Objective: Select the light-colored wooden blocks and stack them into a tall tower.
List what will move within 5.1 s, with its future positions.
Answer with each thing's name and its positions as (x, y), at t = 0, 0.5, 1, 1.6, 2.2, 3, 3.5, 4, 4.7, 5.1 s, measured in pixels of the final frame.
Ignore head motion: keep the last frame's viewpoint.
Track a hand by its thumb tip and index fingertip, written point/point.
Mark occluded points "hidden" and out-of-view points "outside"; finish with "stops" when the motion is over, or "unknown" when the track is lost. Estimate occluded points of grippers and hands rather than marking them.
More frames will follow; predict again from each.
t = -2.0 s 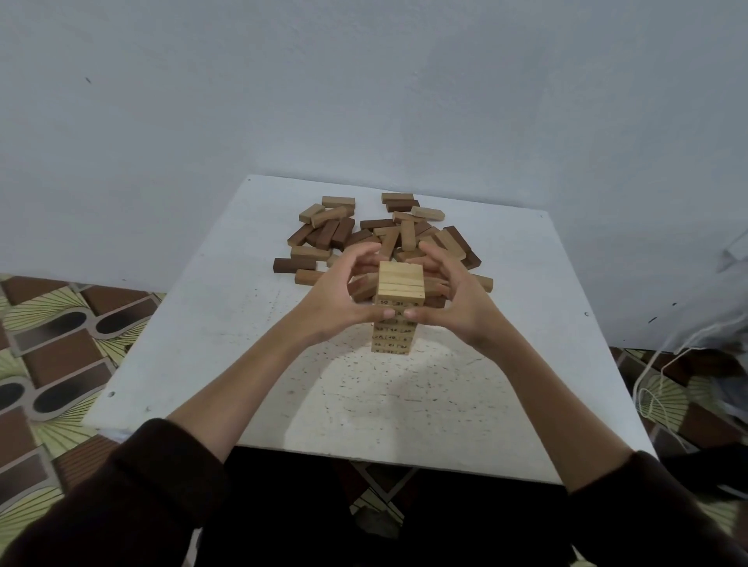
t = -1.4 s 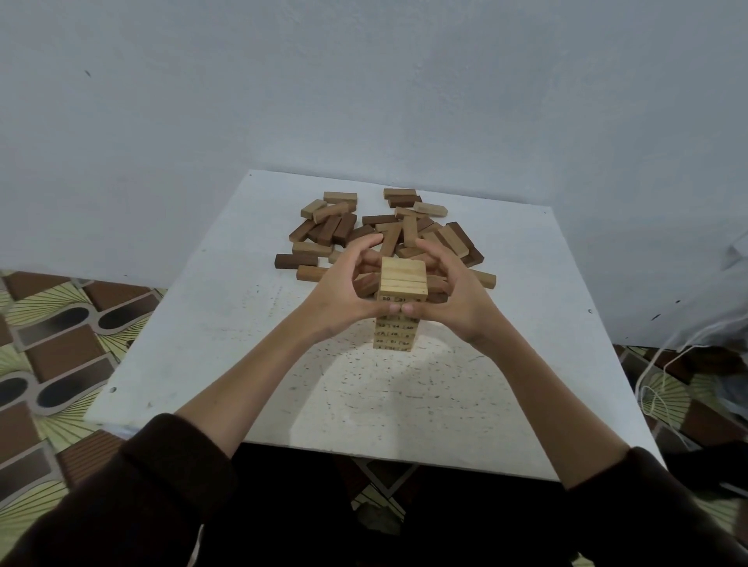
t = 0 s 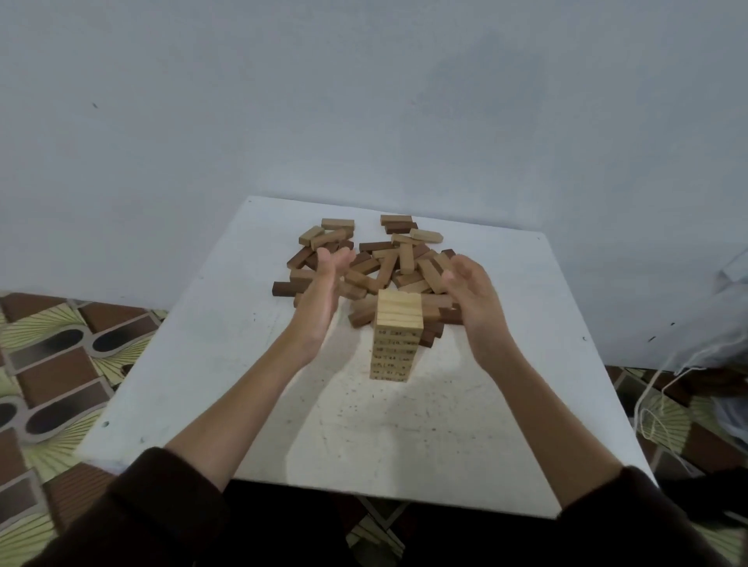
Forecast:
light wooden block: hidden hidden (422, 252) (418, 254) (446, 231) (439, 259) (423, 196) (310, 205) (304, 282) (301, 316)
left hand: (334, 249)/(356, 249) (411, 261)/(414, 249) (396, 254)/(391, 250) (401, 250)/(406, 246) (398, 243)/(402, 239) (386, 251)/(392, 248) (413, 224)/(410, 212) (314, 223)/(306, 231) (273, 318)/(271, 311) (276, 322)/(265, 306)
right hand: (439, 270)/(442, 259) (410, 262)/(405, 237) (446, 262)/(443, 254) (424, 260)/(411, 241) (445, 245)/(444, 235) (448, 273)/(448, 269) (397, 218)/(406, 218) (322, 225)/(313, 225) (291, 324)/(296, 310) (291, 319)/(295, 306)

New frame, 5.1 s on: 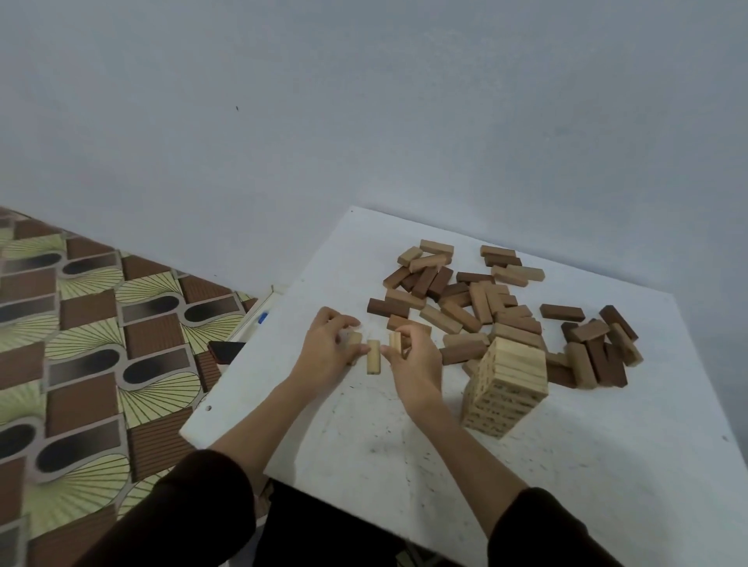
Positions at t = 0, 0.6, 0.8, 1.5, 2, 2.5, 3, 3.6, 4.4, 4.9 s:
light wooden block: (353, 341) (361, 354) (362, 356) (360, 361) (358, 362) (395, 291) (507, 346) (507, 352) stops
light wooden block: (374, 357) (373, 358) (373, 360) (372, 364) (369, 363) (411, 293) (526, 350) (527, 358) stops
light wooden block: (395, 343) (386, 354) (386, 359) (384, 365) (381, 364) (427, 295) (540, 353) (539, 361) stops
left hand: (368, 342)/(359, 324) (373, 375)/(367, 317) (375, 378)/(369, 316) (371, 382)/(371, 323) (373, 384)/(373, 320) (411, 321)/(405, 231) (525, 377)/(535, 276) (524, 390)/(525, 285) (525, 388)/(527, 291) (535, 393)/(530, 293)
right hand: (384, 342)/(389, 330) (381, 374)/(394, 317) (372, 378)/(389, 317) (369, 380)/(385, 321) (369, 375)/(374, 320) (403, 312)/(415, 230) (522, 372)/(525, 293) (525, 384)/(537, 301) (519, 387)/(530, 303) (516, 387)/(525, 306)

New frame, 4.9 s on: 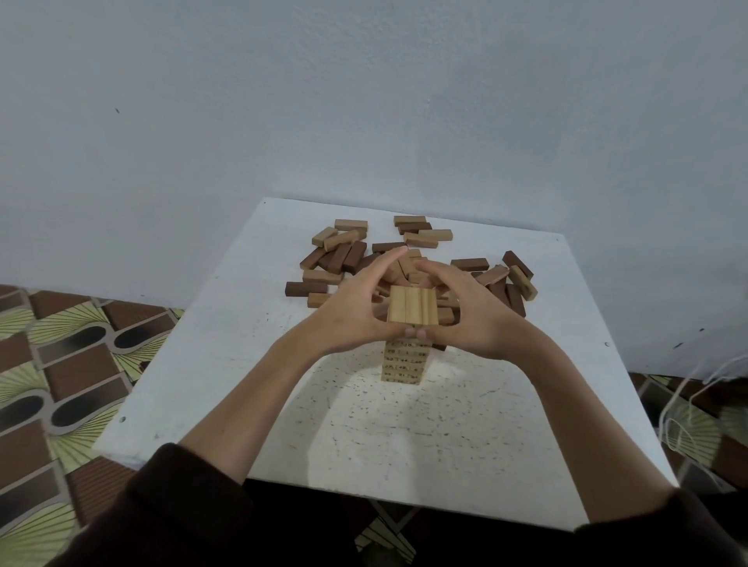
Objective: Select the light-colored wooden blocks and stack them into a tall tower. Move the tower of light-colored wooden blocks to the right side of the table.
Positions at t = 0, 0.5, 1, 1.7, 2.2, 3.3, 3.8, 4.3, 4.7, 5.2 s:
tower of light wooden blocks: (408, 344) (408, 344) (408, 344) (408, 344) (408, 344) (414, 339) (504, 354) (584, 320) (590, 288) (587, 284)
light wooden block: (397, 303) (397, 304) (397, 304) (397, 304) (397, 304) (401, 308) (498, 323) (585, 290) (591, 259) (586, 255)
light wooden block: (414, 305) (412, 306) (412, 306) (412, 306) (412, 306) (417, 308) (516, 325) (602, 291) (607, 260) (602, 256)
light wooden block: (429, 306) (429, 306) (429, 306) (429, 306) (429, 306) (434, 310) (532, 326) (618, 294) (622, 263) (617, 258)
left hand: (423, 332)/(411, 245) (368, 279)/(395, 269) (376, 292)/(401, 276) (377, 296)/(411, 279) (365, 322)/(371, 308) (405, 382)/(399, 311) (492, 396)/(485, 326) (560, 359)/(547, 303) (560, 317)/(547, 273) (543, 324)/(542, 274)
right hand: (411, 330)/(411, 257) (464, 287)/(429, 270) (451, 291)/(423, 280) (450, 297)/(423, 284) (448, 329)/(435, 312) (405, 386)/(421, 317) (487, 402)/(501, 335) (558, 368)/(567, 316) (566, 334)/(577, 290) (568, 332)/(591, 283)

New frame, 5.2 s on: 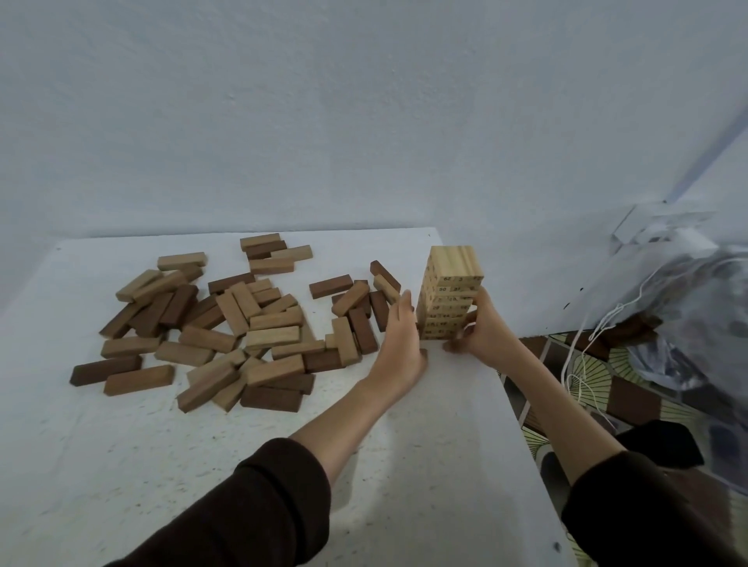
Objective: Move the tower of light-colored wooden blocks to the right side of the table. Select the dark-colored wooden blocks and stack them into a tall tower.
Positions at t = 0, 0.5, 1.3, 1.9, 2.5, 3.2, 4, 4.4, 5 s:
reddish-brown wooden block: (208, 389) (208, 389) (177, 411) (178, 437) (182, 436) (201, 469) (203, 475) (203, 476) (208, 479)
medium brown wooden block: hidden hidden hidden (204, 448) (207, 446) (225, 466) (226, 473) stops
brown wooden block: (276, 371) (276, 371) (224, 395) (224, 433) (224, 450) (244, 464) (246, 469) (247, 471) (251, 474)
left hand: (414, 344)/(405, 287) (377, 376)/(377, 335) (174, 422)/(182, 391) (194, 432)/(195, 399) (208, 487)/(190, 400) (219, 512)/(213, 409) (218, 520)/(205, 404) (220, 521)/(208, 403) (130, 400)/(128, 368)
right hand: (443, 345)/(460, 285) (411, 394)/(416, 377) (220, 392)/(221, 370) (203, 440)/(222, 410) (185, 506)/(207, 405) (215, 509)/(215, 414) (214, 517)/(224, 409) (212, 520)/(218, 412) (221, 369)/(203, 361)

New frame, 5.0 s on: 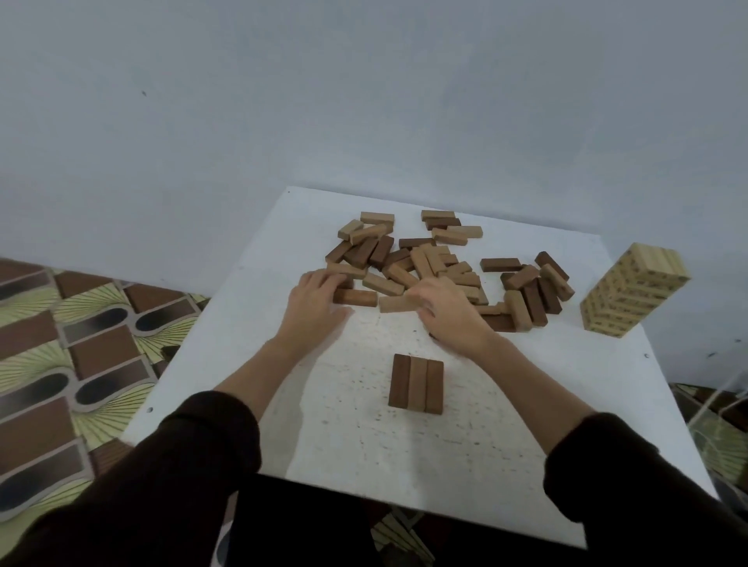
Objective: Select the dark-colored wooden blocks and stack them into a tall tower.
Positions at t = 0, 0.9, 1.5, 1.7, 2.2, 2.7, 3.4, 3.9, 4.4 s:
dark brown wooden block: (339, 283) (339, 302) stops
orange-brown wooden block: (355, 297) (346, 314) stops
tan-brown wooden block: (400, 304) (360, 321) (348, 328) stops
left hand: (348, 308)/(348, 285) (372, 340)/(347, 303) (340, 338)/(320, 279) stops
right hand: (422, 302)/(405, 294) (365, 324)/(358, 282) (359, 339)/(361, 284) (358, 338)/(360, 284) (355, 338)/(359, 283) (355, 338)/(359, 281) (355, 338)/(359, 282) (355, 337)/(359, 281) (355, 337)/(353, 278)

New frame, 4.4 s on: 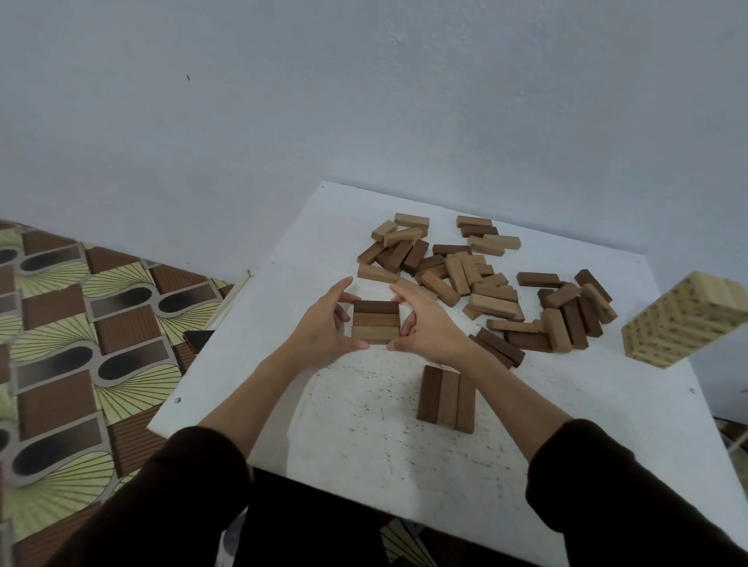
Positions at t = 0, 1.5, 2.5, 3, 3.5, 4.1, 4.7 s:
dark brown wooden block: (376, 306) (453, 374) stops
orange-brown wooden block: (376, 319) (451, 389) stops
tan-brown wooden block: (375, 334) (449, 406) (450, 414) stops
left hand: (371, 344)/(352, 279) (449, 426)/(451, 335) (460, 437)/(425, 344) (460, 442)/(421, 342) (459, 439)/(422, 345) stops
right hand: (386, 345)/(388, 283) (442, 421)/(455, 337) (451, 435)/(490, 367) stops

